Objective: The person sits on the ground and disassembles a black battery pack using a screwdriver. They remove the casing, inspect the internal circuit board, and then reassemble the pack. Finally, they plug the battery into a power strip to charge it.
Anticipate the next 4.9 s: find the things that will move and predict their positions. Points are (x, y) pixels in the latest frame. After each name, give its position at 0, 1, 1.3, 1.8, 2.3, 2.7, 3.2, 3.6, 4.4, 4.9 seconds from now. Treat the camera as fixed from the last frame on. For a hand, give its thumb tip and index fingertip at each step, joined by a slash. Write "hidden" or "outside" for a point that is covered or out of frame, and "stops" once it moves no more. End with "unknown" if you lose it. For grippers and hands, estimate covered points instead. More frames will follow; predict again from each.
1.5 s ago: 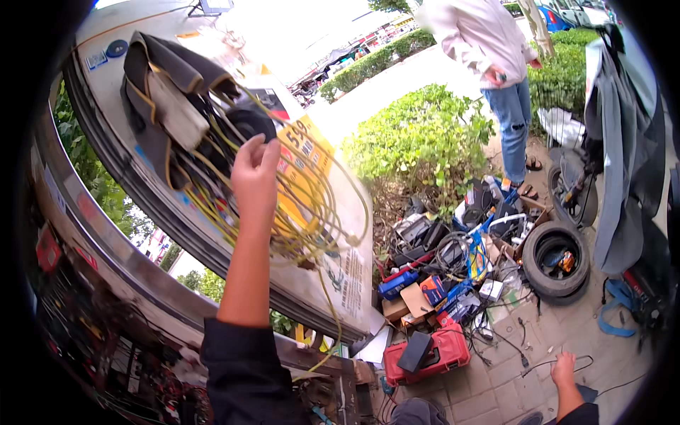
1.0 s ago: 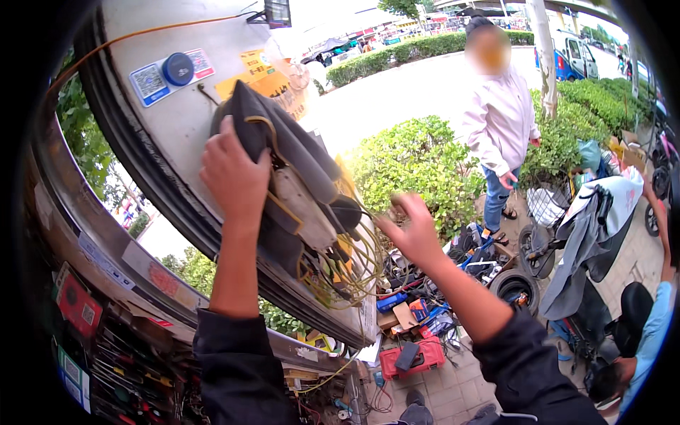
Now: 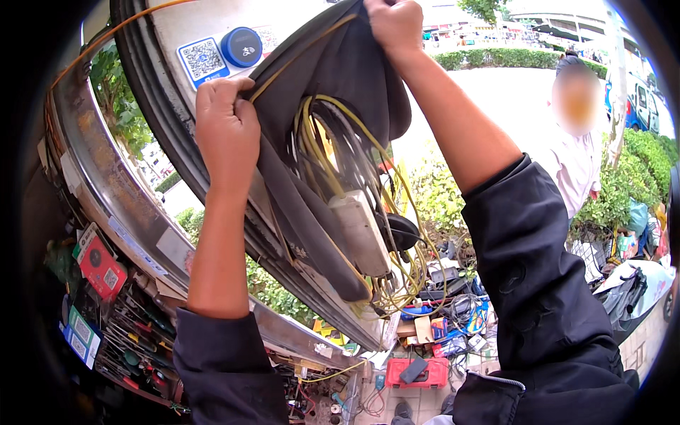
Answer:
dark grey cloth with yellow trim: (313, 90) (286, 166) (317, 146) hidden hidden hidden hidden hidden hidden hidden
white power strip with yellow cord: (360, 232) (370, 162) (478, 220) (449, 405) (424, 413) (432, 424) (426, 410) (433, 408) (445, 422) (441, 418)
black charger plug and cord: hidden hidden hidden hidden (483, 373) (483, 373) (479, 375) outside outside outside
left hand: (242, 97)/(251, 83) (310, 150)/(295, 131) (348, 229)/(346, 206) (440, 401)/(457, 417) (432, 411)/(435, 414) outside/(438, 424) (428, 407)/(433, 410) (426, 408)/(440, 406) (443, 424)/(450, 420) (439, 423)/(444, 418)
right hand: (363, 3)/(366, 3) (358, 131)/(368, 111) (485, 186)/(478, 177) (476, 387)/(468, 382) (457, 421)/outside (475, 391)/(477, 392) (475, 373)/(480, 372) (458, 421)/(461, 418) outside outside

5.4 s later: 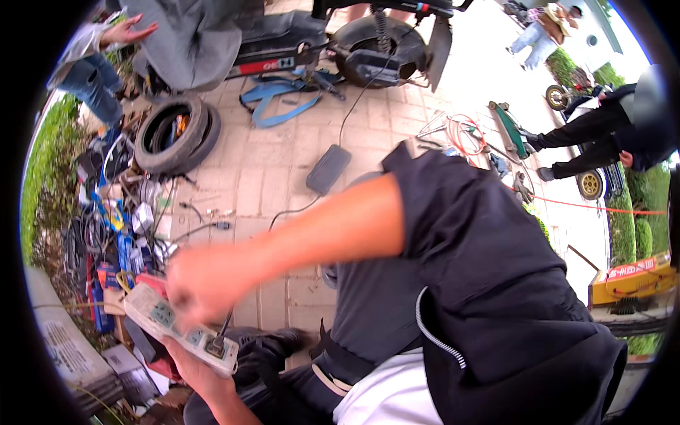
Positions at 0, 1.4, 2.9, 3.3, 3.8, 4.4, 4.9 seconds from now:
white power strip with yellow cord: (181, 329) (189, 332) (181, 334) (171, 346) (167, 343) (166, 342) (167, 335)
black battery charger: (328, 169) (326, 171) (317, 161) (335, 83) (362, 58) stops
black charger plug and cord: (216, 346) (211, 337) (205, 347) (183, 355) (184, 364) (183, 363) (182, 357)
left hand: (161, 341)/(169, 318) (175, 336)/(187, 324) (164, 339)/(176, 328) (151, 351)/(159, 317) (154, 353)/(154, 317) stops
right hand: (188, 320)/(194, 303) (346, 180)/(326, 160) (322, 159)/(319, 152) (354, 58)/(338, 73) (389, 33)/(367, 47) (385, 32)/(367, 46) (382, 36)/(362, 51)

